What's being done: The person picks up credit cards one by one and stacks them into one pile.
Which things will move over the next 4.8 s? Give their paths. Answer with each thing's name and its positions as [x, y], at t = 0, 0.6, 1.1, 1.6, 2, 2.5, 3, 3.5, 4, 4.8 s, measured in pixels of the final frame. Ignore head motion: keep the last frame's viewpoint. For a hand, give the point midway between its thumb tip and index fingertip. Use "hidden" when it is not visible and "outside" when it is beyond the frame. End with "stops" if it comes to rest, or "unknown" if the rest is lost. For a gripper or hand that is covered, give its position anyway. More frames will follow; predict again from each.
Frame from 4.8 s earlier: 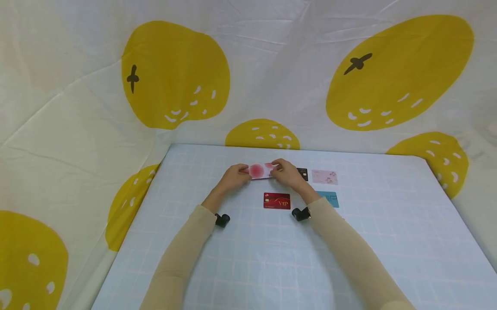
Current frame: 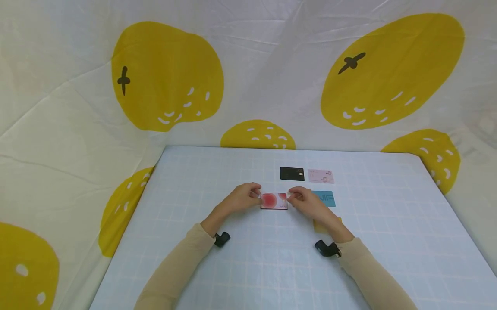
left hand: [262, 196] [273, 178] [279, 170] stops
right hand: [288, 197] [299, 180] [303, 170] stops

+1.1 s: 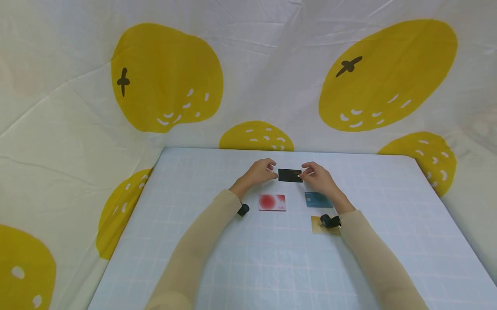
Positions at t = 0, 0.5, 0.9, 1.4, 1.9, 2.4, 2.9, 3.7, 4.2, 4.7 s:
black credit card: [290, 176] [290, 176] [290, 175] [290, 175] [290, 174] [290, 174] [290, 174] [289, 174] [283, 177] [277, 184]
left hand: [277, 171] [279, 174] [280, 174] [279, 174] [280, 174] [279, 174] [280, 174] [279, 173] [271, 178] [265, 184]
right hand: [301, 171] [301, 172] [301, 174] [300, 175] [300, 175] [301, 175] [301, 174] [301, 173] [295, 177] [289, 185]

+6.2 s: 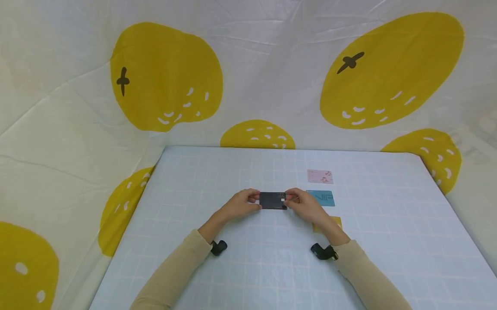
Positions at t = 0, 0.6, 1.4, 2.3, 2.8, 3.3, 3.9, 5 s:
left hand: [261, 202] [261, 202] [261, 202] [264, 191] [282, 183] [297, 178] [307, 172] [309, 174]
right hand: [284, 199] [284, 199] [285, 200] [289, 195] [302, 187] [318, 179] [332, 171] [331, 176]

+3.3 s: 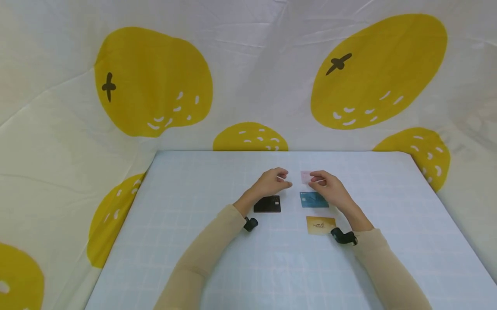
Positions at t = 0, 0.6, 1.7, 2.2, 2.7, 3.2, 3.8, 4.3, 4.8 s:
light pink floral card: [310, 177] [310, 177] [313, 177] [313, 176] [313, 176] [312, 174] [304, 174] [291, 177] [276, 185]
left hand: [290, 179] [300, 174] [302, 176] [302, 176] [302, 175] [301, 174] [291, 172] [278, 176] [263, 183]
right hand: [311, 180] [325, 172] [324, 177] [324, 177] [325, 176] [325, 173] [318, 172] [305, 174] [293, 181]

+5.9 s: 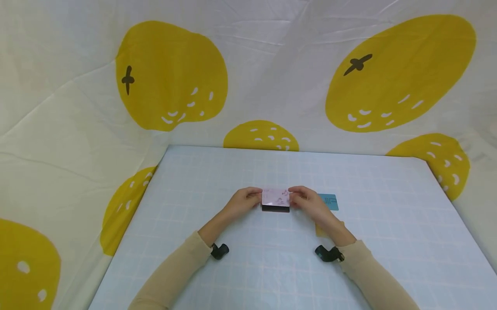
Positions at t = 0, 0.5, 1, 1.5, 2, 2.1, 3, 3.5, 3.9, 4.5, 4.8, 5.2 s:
left hand: [261, 196] [262, 200] [262, 201] [263, 201] [263, 200] [263, 200] [289, 197] [313, 199] [319, 197] [313, 203] stops
right hand: [290, 194] [289, 198] [289, 199] [289, 199] [288, 199] [288, 199] [307, 195] [328, 192] [335, 192] [336, 198] stops

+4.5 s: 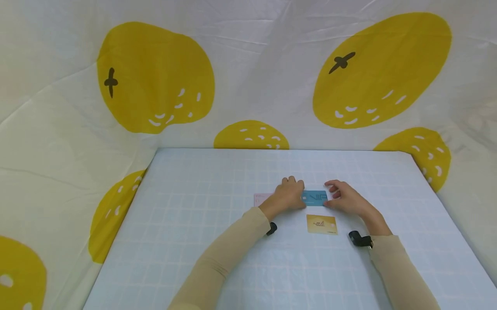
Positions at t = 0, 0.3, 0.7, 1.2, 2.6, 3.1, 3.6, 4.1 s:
blue VIP card: [315, 198] [313, 198] [313, 198] [313, 197] [301, 191] [286, 191] [274, 193] [266, 197]
left hand: [304, 200] [303, 200] [303, 200] [305, 198] [290, 185] [274, 186] [263, 189] [253, 192]
right hand: [326, 195] [326, 198] [326, 198] [327, 197] [317, 187] [301, 186] [289, 189] [282, 192]

